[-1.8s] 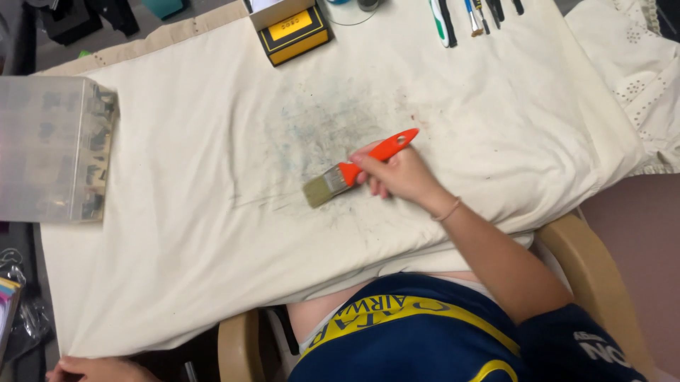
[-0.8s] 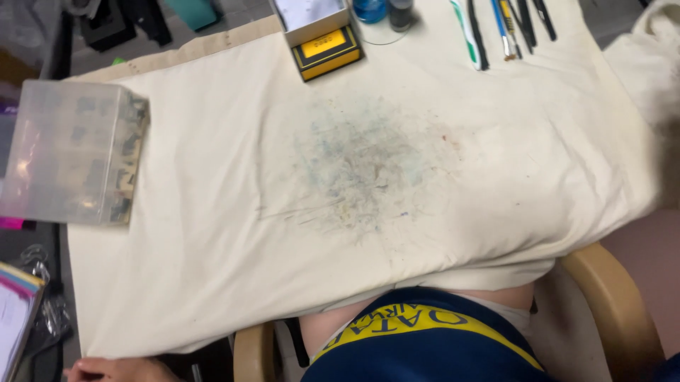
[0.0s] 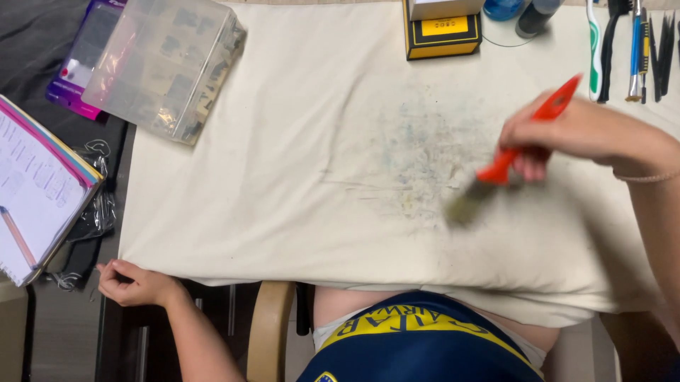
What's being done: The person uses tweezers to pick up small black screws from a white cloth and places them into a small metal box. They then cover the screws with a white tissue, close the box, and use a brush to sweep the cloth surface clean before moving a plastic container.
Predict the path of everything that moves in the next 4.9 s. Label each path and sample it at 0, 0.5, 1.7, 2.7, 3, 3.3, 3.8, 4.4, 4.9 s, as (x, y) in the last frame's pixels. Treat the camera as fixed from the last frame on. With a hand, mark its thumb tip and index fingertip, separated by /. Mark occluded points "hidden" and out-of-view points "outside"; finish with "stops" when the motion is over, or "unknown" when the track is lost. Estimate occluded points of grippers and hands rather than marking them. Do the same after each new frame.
orange-handled paintbrush: (510, 157) (364, 283) (449, 134) (246, 322) (283, 63) (213, 332) (186, 299) (190, 286) (457, 122)
left hand: (112, 267)/(118, 265) (112, 267)/(120, 265) (130, 260)/(117, 257) (112, 243)/(139, 248) (112, 241)/(148, 236) (105, 250)/(143, 239) (114, 249)/(148, 226) (113, 250)/(148, 229) (133, 254)/(147, 224)
right hand: (502, 143)/(505, 175) (367, 272)/(361, 291) (443, 132)/(453, 145) (252, 315)/(241, 324) (281, 61)/(276, 62) (204, 321)/(208, 337) (185, 300)/(183, 310) (189, 266)/(177, 266) (474, 108)/(474, 96)

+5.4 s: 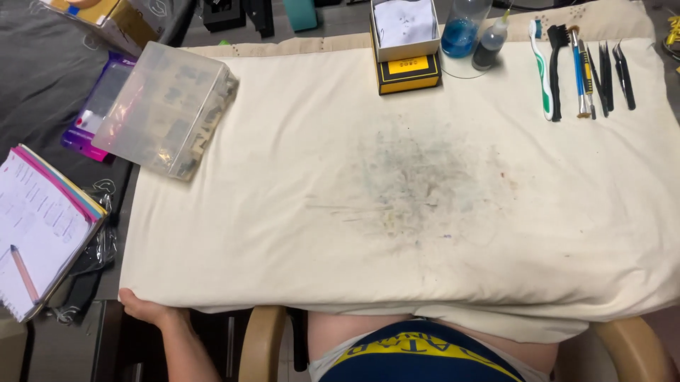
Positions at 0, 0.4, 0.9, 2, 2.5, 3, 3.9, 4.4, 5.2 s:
orange-handled paintbrush: (464, 134) (518, 119) (453, 133) (661, 170) (675, 159) outside outside outside (593, 95)
left hand: (129, 288)/(141, 270) (142, 274)/(124, 285) (174, 253)/(144, 259) (170, 253)/(129, 259) (171, 251)/(129, 260) unknown
right hand: (647, 182)/(653, 174) (524, 115)/(511, 115) (462, 128)/(460, 143) (679, 154)/(663, 161) outside/(678, 152) outside unknown

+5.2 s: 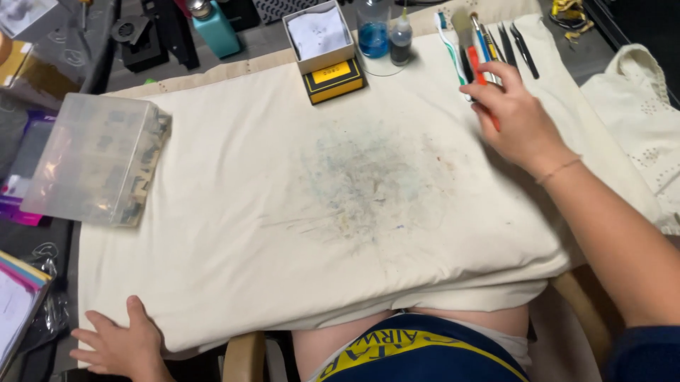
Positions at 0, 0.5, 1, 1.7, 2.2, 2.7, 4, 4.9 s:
orange-handled paintbrush: (476, 68) (431, 80) (422, 67) stops
clear plastic compartment box: (98, 159) (98, 159) (93, 161) (200, 197) (328, 161) stops
left hand: (131, 298)/(88, 314) (140, 286)/(105, 304) (138, 205)/(81, 201) (212, 261)/(167, 245) (304, 223)/(282, 190) (297, 217)/(301, 206) (305, 206)/(304, 191) (305, 205)/(302, 193)
right hand: (480, 108)/(464, 92) (440, 127)/(435, 95) (435, 104)/(430, 76) (380, 152)/(375, 128) (381, 204)/(368, 174) (375, 200)/(364, 182) (371, 202)/(365, 186) (370, 207)/(365, 188)

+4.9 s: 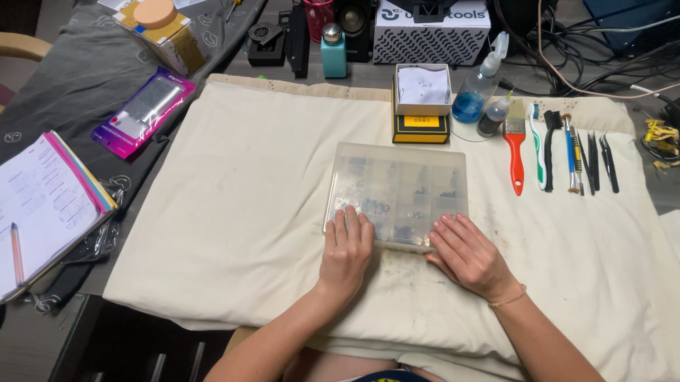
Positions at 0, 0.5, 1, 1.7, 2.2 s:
clear plastic compartment box: (396, 196) (396, 196) (396, 196) (407, 207) (393, 214)
left hand: (359, 229)/(361, 217) (360, 225)/(360, 215) (360, 226)/(360, 215) (373, 253)/(375, 228) (339, 151)/(325, 133)
right hand: (426, 254)/(427, 234) (425, 253)/(427, 233) (425, 252)/(427, 232) (446, 253)/(480, 201) (468, 215)/(473, 203)

